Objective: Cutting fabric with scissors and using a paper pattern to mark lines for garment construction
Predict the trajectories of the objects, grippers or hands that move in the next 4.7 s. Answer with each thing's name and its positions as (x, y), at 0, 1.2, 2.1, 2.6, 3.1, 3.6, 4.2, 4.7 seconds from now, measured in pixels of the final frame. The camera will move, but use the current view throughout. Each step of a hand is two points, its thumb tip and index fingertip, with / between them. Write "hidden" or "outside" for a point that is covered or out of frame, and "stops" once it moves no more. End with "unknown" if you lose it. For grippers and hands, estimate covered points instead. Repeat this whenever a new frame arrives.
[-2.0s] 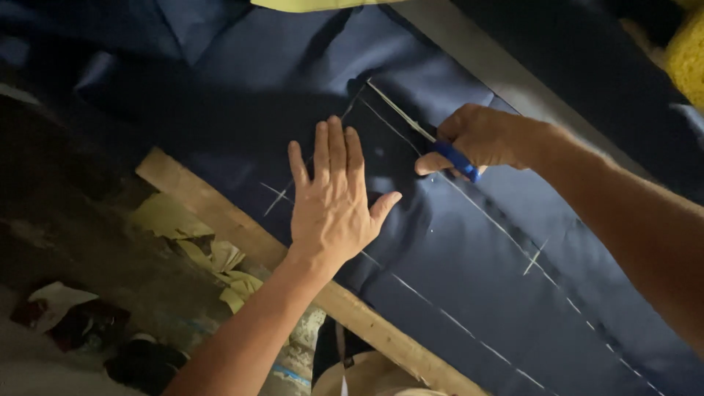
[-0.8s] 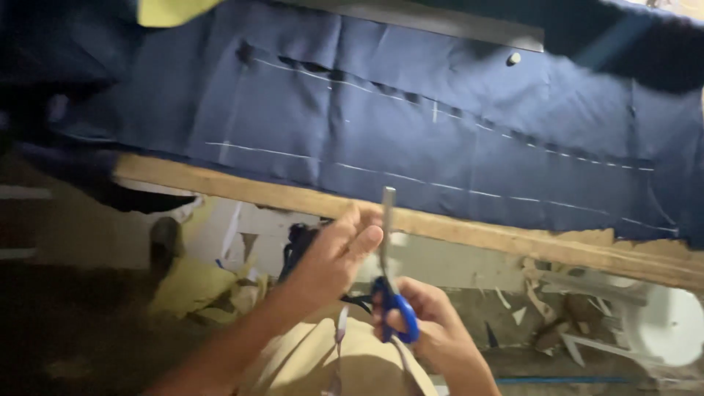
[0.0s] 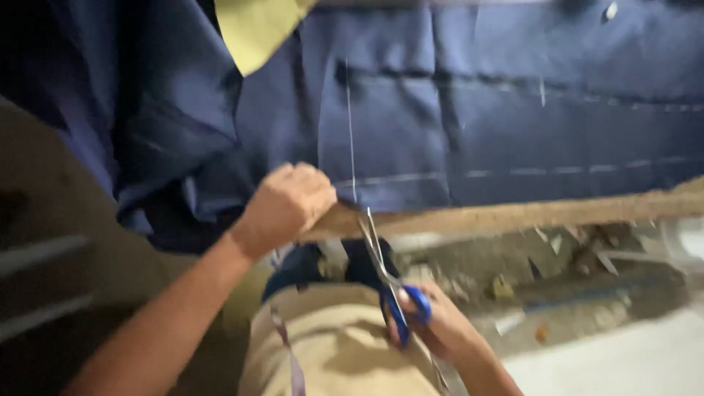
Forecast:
blue-handled scissors: (389, 282) (361, 214) (362, 153) (360, 120) (357, 114) (408, 191) (698, 308) outside
large navy fabric sheet: (280, 105) (294, 104) (304, 101) (304, 96) (302, 96) (288, 59) outside outside
left hand: (330, 194)/(321, 199) (334, 209)/(334, 183) (339, 205)/(334, 179) (343, 203)/(337, 179) (333, 189)/(331, 158) (308, 143)/(304, 98) (624, 281)/(633, 261) outside
right hand: (398, 291)/(388, 306) (353, 229)/(362, 243) (353, 162)/(360, 186) (351, 132)/(360, 155) (346, 123)/(356, 140) (404, 208)/(404, 220) (696, 337)/(657, 316) outside

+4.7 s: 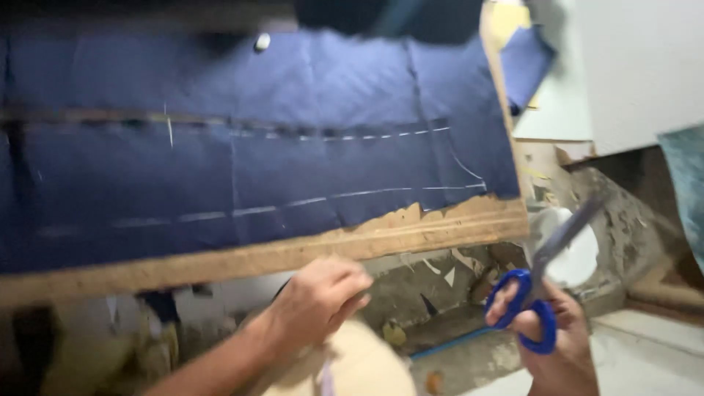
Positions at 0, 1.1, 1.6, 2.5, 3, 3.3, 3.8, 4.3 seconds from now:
blue-handled scissors: (536, 280) (546, 170) (529, 169) (521, 172) (517, 173) (513, 174) (504, 176) (494, 176)
narrow navy fabric strip: hidden (475, 175) (475, 186) (467, 188) (464, 188) (462, 190) (444, 190) (444, 191)
left hand: (366, 294)/(365, 284) (457, 171)/(464, 186) (485, 188)/(487, 189) (477, 185)/(487, 185) (478, 185)/(489, 188) (478, 185)/(491, 189) (477, 185)/(493, 192) (480, 191)/(488, 189)
right hand: (522, 317)/(507, 296) (578, 169)/(577, 187) (551, 175)/(558, 172) (546, 180)/(549, 171) (541, 182)/(542, 171) (539, 185)/(539, 174) (527, 186)/(527, 176) (516, 194)/(519, 180)

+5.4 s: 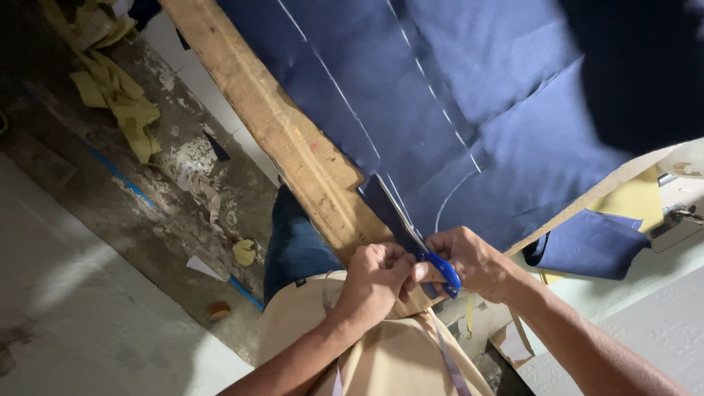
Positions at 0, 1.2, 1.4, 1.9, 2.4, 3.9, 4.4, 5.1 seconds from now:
blue-handled scissors: (420, 244) (400, 200) (398, 196) (390, 182) (379, 168) (340, 109) (327, 85) (314, 73)
narrow navy fabric strip: (385, 211) (385, 208) (382, 204) (367, 176) (348, 151) (325, 129) (310, 104) (288, 75)
left hand: (412, 257)/(412, 275) (413, 268)/(405, 286) (410, 266)/(405, 286) (408, 271)/(402, 288) (360, 235)/(359, 167) (339, 239)/(355, 162) (332, 235)/(356, 164) (292, 160)/(298, 103)
right hand: (414, 276)/(424, 281) (389, 231)/(416, 237) (385, 226)/(417, 233) (371, 211)/(408, 217) (366, 201)/(393, 204) (320, 143)/(358, 143) (311, 122)/(342, 116) (297, 98)/(325, 101)

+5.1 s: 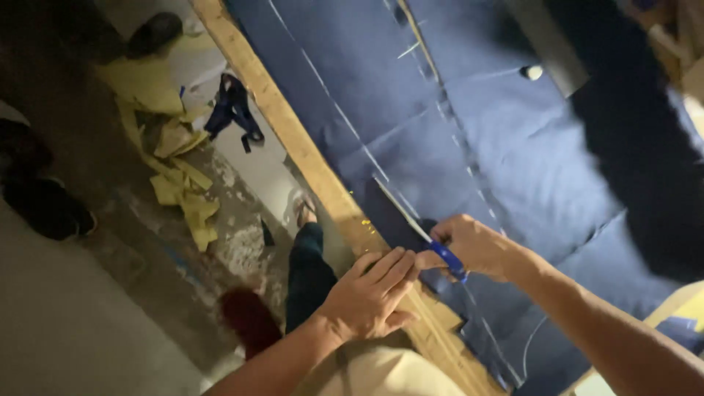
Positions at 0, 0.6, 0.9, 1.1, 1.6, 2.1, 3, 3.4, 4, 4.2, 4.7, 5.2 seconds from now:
blue-handled scissors: (427, 238) (411, 213) (398, 201) (391, 192) (378, 171) (369, 159) (471, 183) (476, 194) (373, 164) (357, 140) (349, 130) (347, 119)
narrow navy fabric strip: (407, 240) (383, 206) (375, 204) (376, 206) (372, 217) (371, 209) (349, 176) (349, 176) (317, 136) (317, 131) (309, 124) (311, 122)
left hand: (419, 312)/(417, 262) (396, 317)/(412, 256) (392, 316)/(412, 253) (386, 306)/(412, 253) (384, 288)/(411, 256) (377, 282)/(411, 256) (395, 260)/(417, 231) (413, 256)/(424, 210) (304, 105)/(303, 91) (303, 106)/(302, 89) (292, 84)/(300, 82) (288, 83)/(300, 79)
right hand: (414, 257)/(437, 259) (395, 244)/(424, 240) (384, 228)/(409, 228) (377, 219)/(401, 222) (361, 200)/(389, 204) (350, 184)/(380, 188) (448, 217)/(466, 212) (457, 232)/(463, 226) (362, 192)/(383, 195) (342, 168)/(363, 171) (333, 161)/(353, 154) (336, 150)/(348, 143)

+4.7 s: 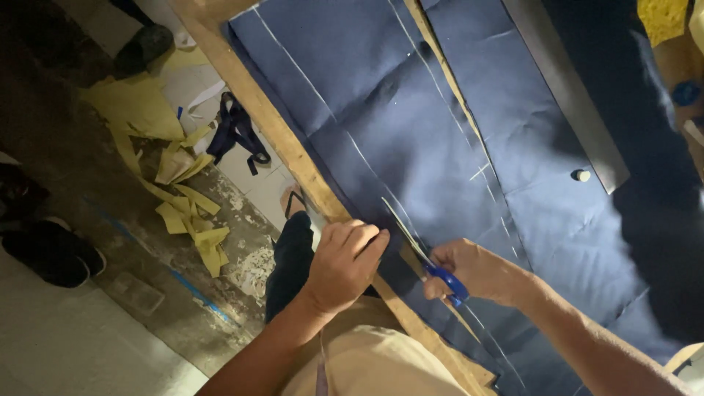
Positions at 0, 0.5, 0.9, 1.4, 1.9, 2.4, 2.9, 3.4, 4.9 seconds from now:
blue-handled scissors: (427, 261) (424, 250) (413, 237) (400, 216) (387, 195) (385, 185) (374, 166) (352, 131) (303, 80)
narrow navy fabric strip: (391, 259) (393, 258) (389, 253) (387, 251) (389, 247) (390, 243) (390, 242) (388, 241) (380, 232)
left hand: (386, 241)/(389, 233) (383, 242)/(391, 232) (381, 238)/(388, 232) (381, 234)/(384, 229) (379, 234)/(384, 229) (380, 234)/(384, 228) (378, 236)/(383, 231) (377, 236)/(381, 231) (372, 235)/(377, 231)
right hand: (416, 295)/(432, 286) (417, 284)/(428, 276) (402, 268)/(421, 263) (392, 245)/(410, 242) (380, 223)/(399, 226) (376, 215)/(397, 214) (363, 194)/(384, 196) (337, 162)/(368, 165) (280, 99)/(322, 109)

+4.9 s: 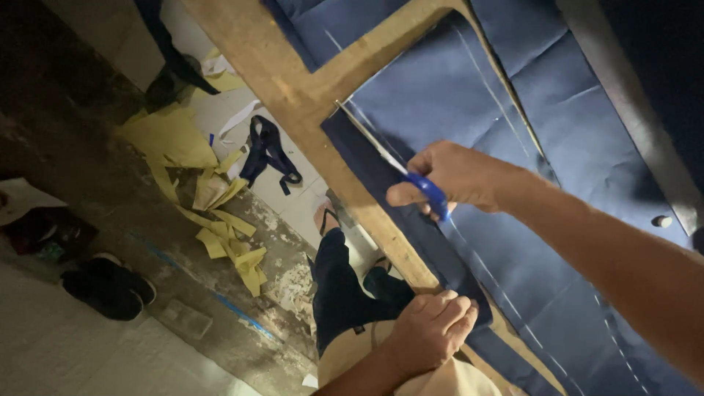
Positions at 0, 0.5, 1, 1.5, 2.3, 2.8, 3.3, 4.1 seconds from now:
blue-handled scissors: (403, 172) (484, 153) outside (690, 296) stops
chalk-marked navy fabric panel: (517, 247) (517, 247) (517, 247) (540, 278) (489, 183) (499, 223) (500, 232) outside
narrow navy fabric strip: (468, 297) (411, 329) hidden hidden hidden hidden hidden hidden
left hand: (472, 313)/(474, 307) (378, 337)/(391, 323) (437, 378)/(431, 353) outside (511, 186)/(479, 145) (504, 339)/(540, 263) (516, 275)/(510, 271) outside/(583, 377)
right hand: (385, 197)/(423, 199) (464, 196)/(493, 189) (683, 319)/outside outside (597, 358)/(587, 333) (597, 338)/(610, 318) (591, 311)/(562, 294) outside

